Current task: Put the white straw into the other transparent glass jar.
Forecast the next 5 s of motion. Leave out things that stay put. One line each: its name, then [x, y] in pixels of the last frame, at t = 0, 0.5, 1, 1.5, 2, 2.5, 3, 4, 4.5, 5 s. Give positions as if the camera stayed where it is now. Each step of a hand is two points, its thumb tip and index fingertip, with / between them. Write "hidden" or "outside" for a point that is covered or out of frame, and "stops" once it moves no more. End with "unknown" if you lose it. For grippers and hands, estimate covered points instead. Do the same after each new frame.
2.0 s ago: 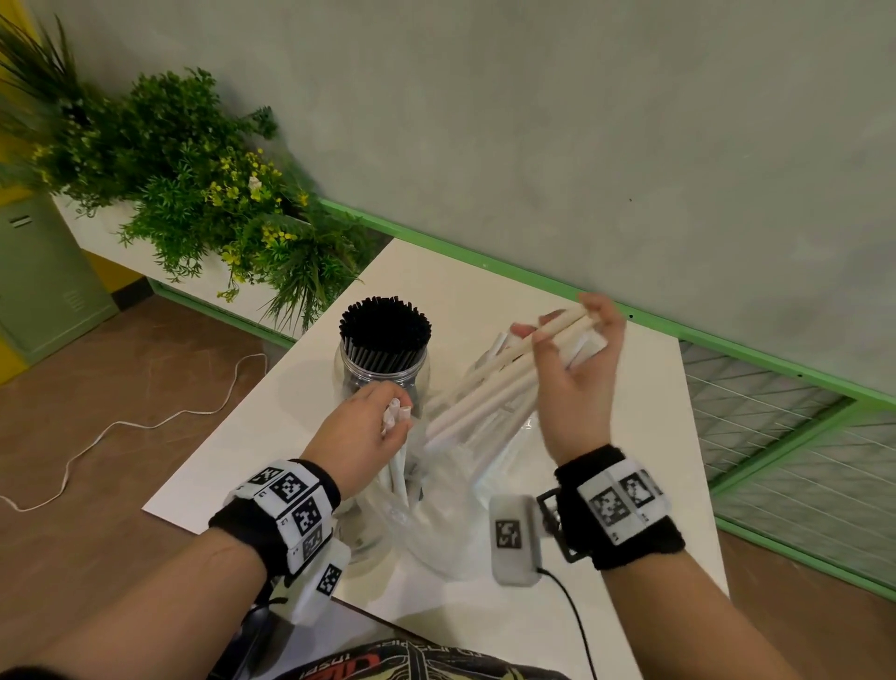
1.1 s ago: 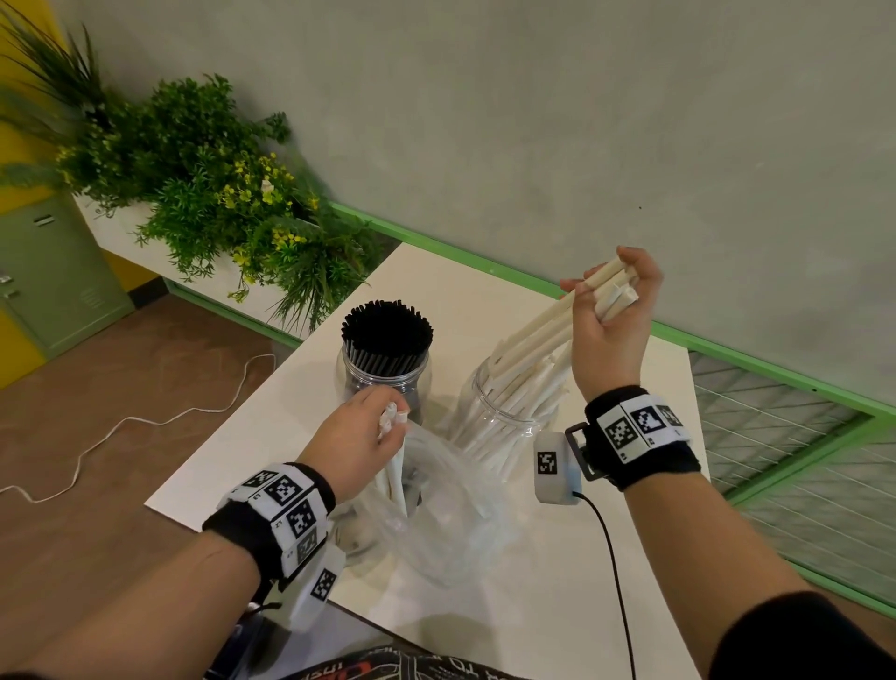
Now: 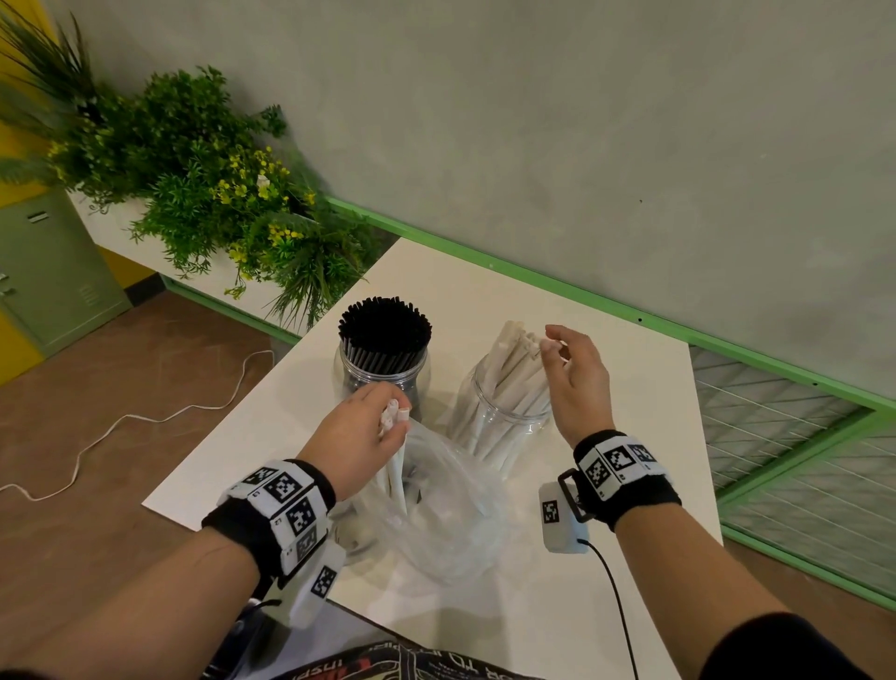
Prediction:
bunch of white straws: [395, 444] [396, 446] [395, 447] [395, 444] [396, 441] [393, 442] [391, 444] [394, 444] [395, 442] [368, 442]
left hand: [404, 419]/[404, 412] [405, 417]/[406, 414] [404, 418]/[405, 414] [406, 417]/[407, 412] [406, 419]/[407, 410] [405, 418]/[405, 410] [402, 419]/[404, 411] [407, 420]/[410, 412] [410, 418]/[410, 411] [380, 458]/[376, 391]
right hand: [547, 341]/[545, 329] [516, 357]/[514, 331] [553, 368]/[546, 334] [501, 396]/[518, 337] [489, 368]/[508, 345] [493, 350]/[516, 326] [517, 327]/[507, 325] [508, 347]/[515, 326] [514, 334]/[522, 326] [407, 449]/[424, 378]

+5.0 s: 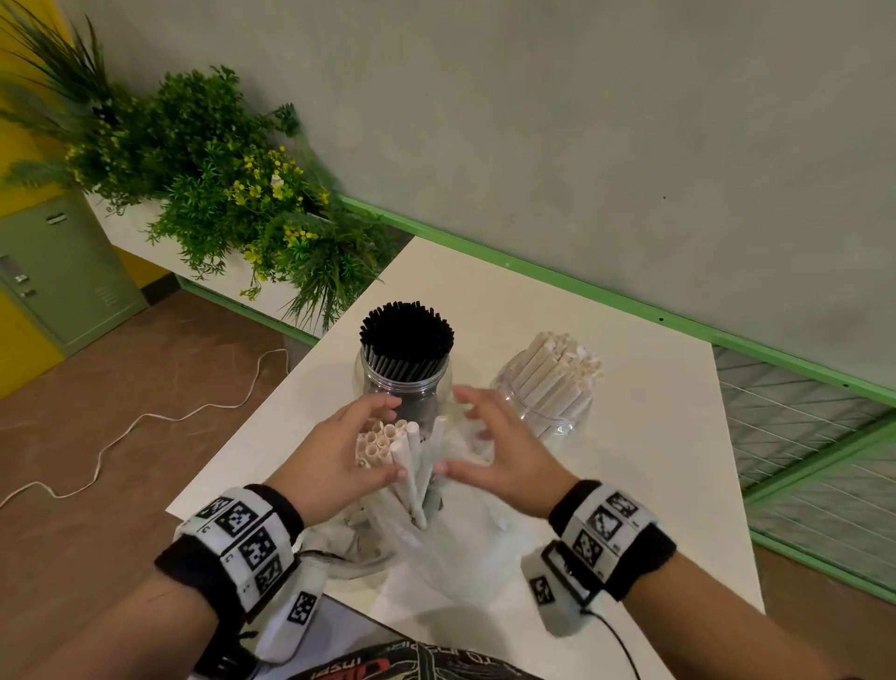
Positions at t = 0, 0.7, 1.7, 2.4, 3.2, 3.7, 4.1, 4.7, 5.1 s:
bunch of white straws: hidden [441, 443] [618, 322] [596, 347] hidden hidden hidden hidden hidden
bunch of white straws: [393, 454] [396, 446] [427, 436] stops
clear plastic bag: [462, 530] [438, 539] [475, 525] [474, 523] [476, 522] [475, 519] stops
left hand: [407, 471]/[401, 402] [415, 445]/[416, 434] [437, 431]/[440, 426] [436, 434]/[439, 431] stops
right hand: [435, 463]/[450, 387] [412, 453]/[419, 447] [652, 291]/[682, 272] [617, 317]/[638, 301] [554, 382]/[552, 346] [542, 365]/[553, 314] [523, 351]/[545, 326] [530, 345]/[531, 313] [540, 339]/[536, 330]

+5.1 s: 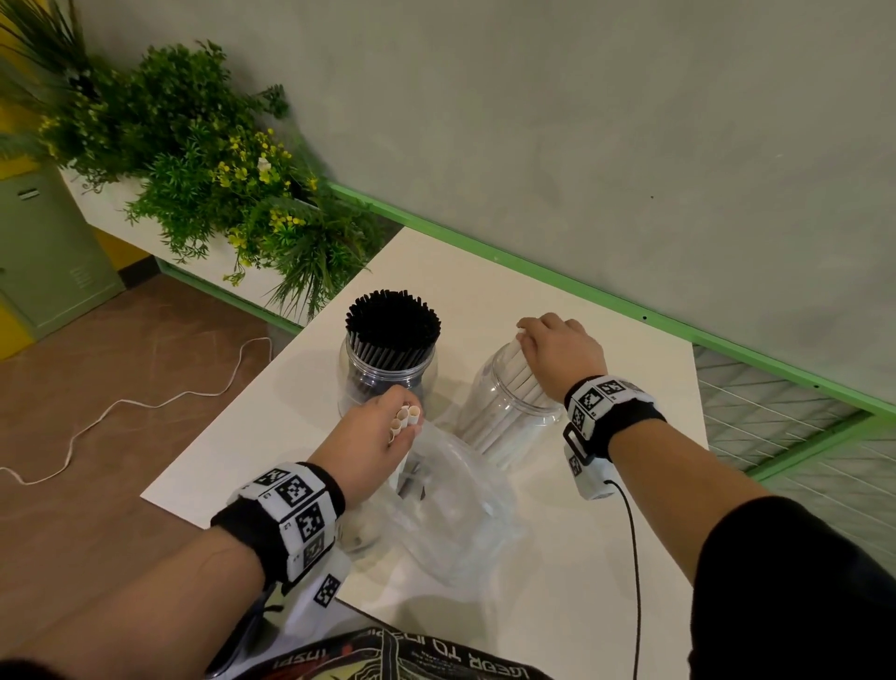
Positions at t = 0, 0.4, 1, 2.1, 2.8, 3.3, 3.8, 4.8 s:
bunch of white straws: [405, 426] [403, 428] [384, 434] [423, 431] [459, 427] [601, 318] [571, 336] [541, 361]
clear plastic bag: [451, 506] [446, 512] [399, 521] [398, 513] [414, 514] [478, 513] stops
left hand: [415, 423]/[418, 416] [419, 432]/[419, 416] [377, 454]/[373, 404] [379, 437]/[382, 426] [383, 453]/[390, 420] [499, 419]/[518, 381] [497, 425]/[518, 384] [569, 376]/[522, 338]
right hand: [526, 331]/[523, 323] [469, 387]/[466, 347] [385, 436]/[375, 433] [397, 425]/[405, 408] [460, 379]/[463, 370] [636, 270]/[661, 261] [602, 278]/[618, 271] [526, 389]/[561, 339]

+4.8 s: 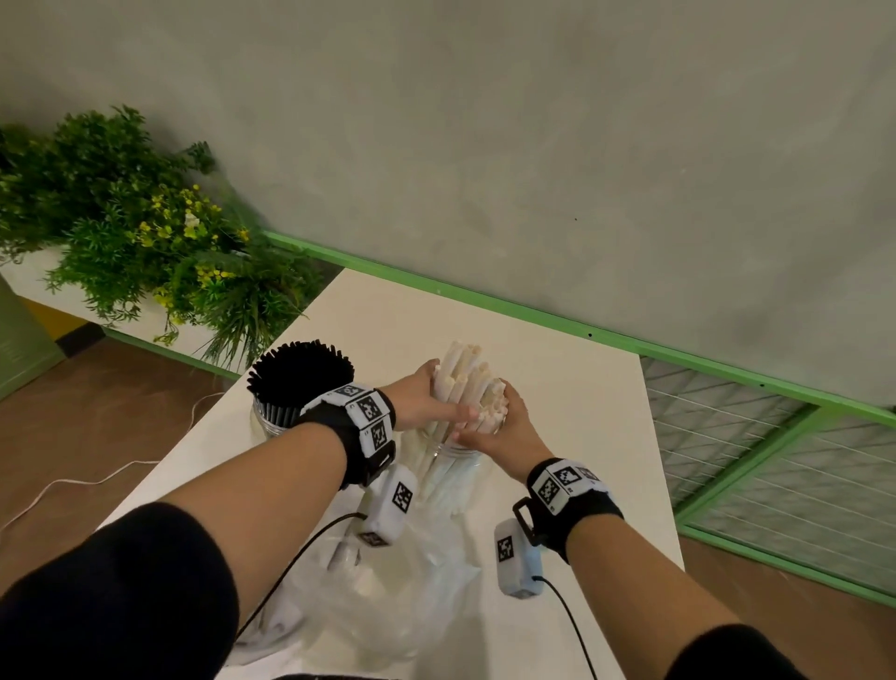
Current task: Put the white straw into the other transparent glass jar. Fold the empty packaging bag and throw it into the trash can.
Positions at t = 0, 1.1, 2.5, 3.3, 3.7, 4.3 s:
frosted Dazy packaging bag: [269, 631] [269, 631] [269, 631] [269, 631] [269, 631] [249, 598]
left hand: [486, 413]/[447, 376] [444, 387]/[461, 382] [409, 409]/[434, 393] [417, 459]/[447, 428] [254, 429]/[268, 405] [211, 615]/[202, 598]
right hand: [447, 431]/[483, 373] [472, 410]/[481, 367] [451, 403]/[447, 374] [465, 415]/[447, 390] [360, 476]/[333, 452] [285, 605]/[282, 570]

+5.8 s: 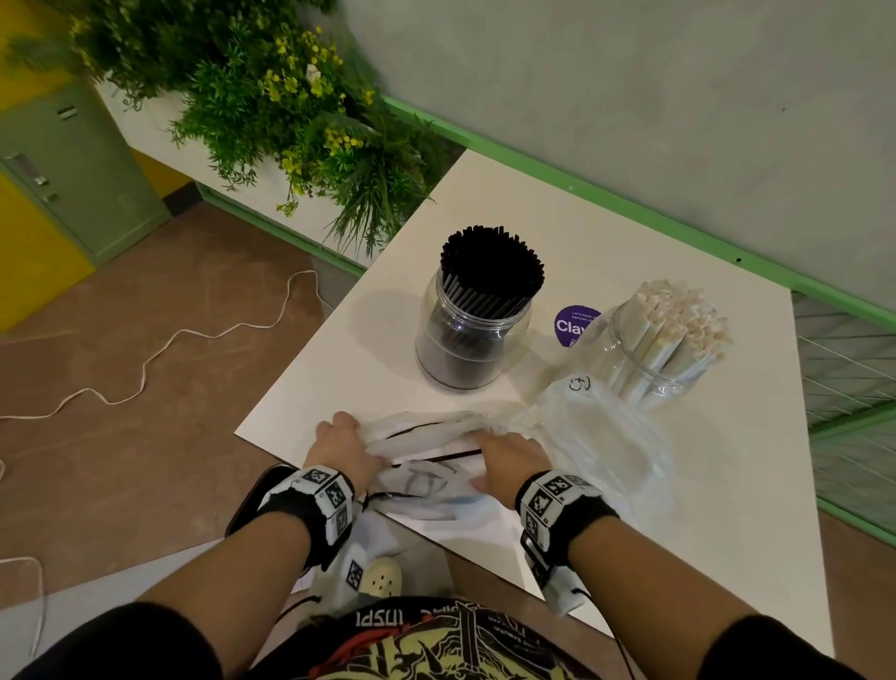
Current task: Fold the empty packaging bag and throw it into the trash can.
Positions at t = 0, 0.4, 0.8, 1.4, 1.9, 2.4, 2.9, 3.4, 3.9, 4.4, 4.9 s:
frosted Dazy packaging bag: [428, 465] [413, 434] [409, 438] [424, 423] [428, 424] [405, 415] [398, 389] [415, 360] [406, 309] [460, 286] [454, 275]
single black straw: [448, 457] [427, 437] [404, 416] [509, 264] [500, 258] hidden hidden hidden hidden hidden hidden
left hand: [387, 457]/[354, 430] [378, 429]/[379, 398] [361, 407]/[380, 368] [371, 394]/[368, 368] [373, 394]/[371, 373] [341, 376]/[358, 379] [312, 353]/[320, 350] [330, 317]/[338, 315] [353, 215]/[352, 194] [260, 183]/[275, 193] [314, 238]/[329, 235]
right hand: [474, 475]/[471, 431] [426, 440]/[408, 428] [414, 413]/[404, 408] [529, 250]/[578, 175] [514, 246]/[504, 233] [460, 380]/[448, 368] [472, 352]/[467, 346] [489, 284]/[457, 271] [465, 339]/[474, 235] [654, 178]/[666, 160] [565, 312]/[560, 316]

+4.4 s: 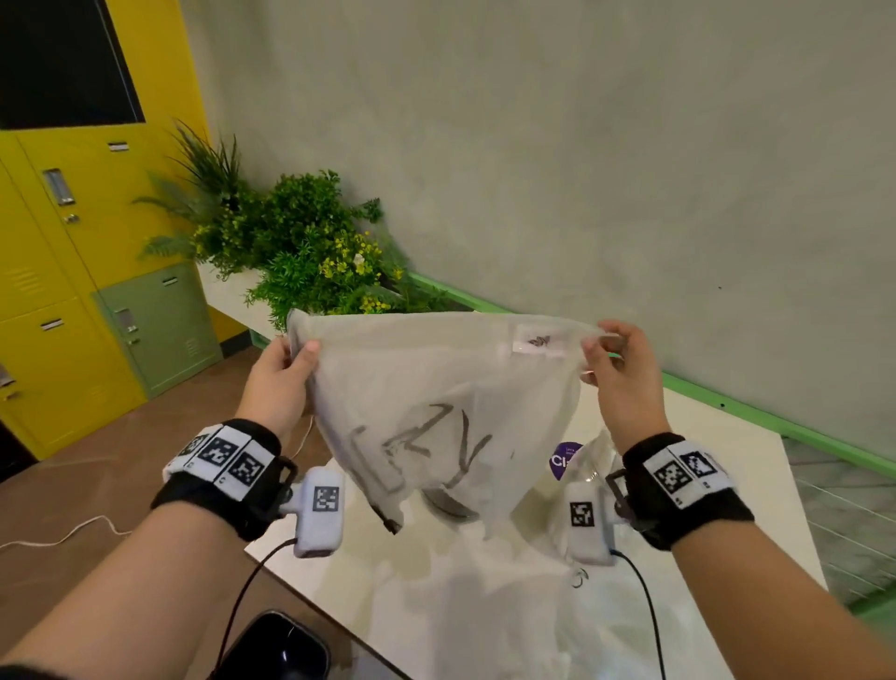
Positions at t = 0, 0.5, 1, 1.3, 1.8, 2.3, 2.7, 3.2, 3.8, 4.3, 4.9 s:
frosted Dazy packaging bag: [441, 409] [442, 404] [428, 416] [432, 425] [443, 411] [452, 423] [444, 442] [435, 443] [429, 443] [427, 440] [477, 476]
left hand: [314, 339]/[322, 345] [344, 375]/[355, 374] [285, 353]/[293, 365] [284, 364]/[293, 371] [323, 397]/[354, 420] [335, 451]/[337, 459] [327, 524]/[331, 491] [316, 476]/[321, 478] [315, 462]/[307, 458] [322, 473]/[328, 454] [467, 458]/[456, 393]
right hand: [584, 339]/[593, 328] [539, 440]/[537, 443] [572, 449]/[561, 451] [571, 421]/[562, 424] [566, 425]/[566, 425] [574, 463]/[579, 459] [549, 409]/[539, 426] [555, 437]/[546, 399] [551, 430]/[543, 404] [528, 452]/[529, 416] [539, 356]/[551, 352]

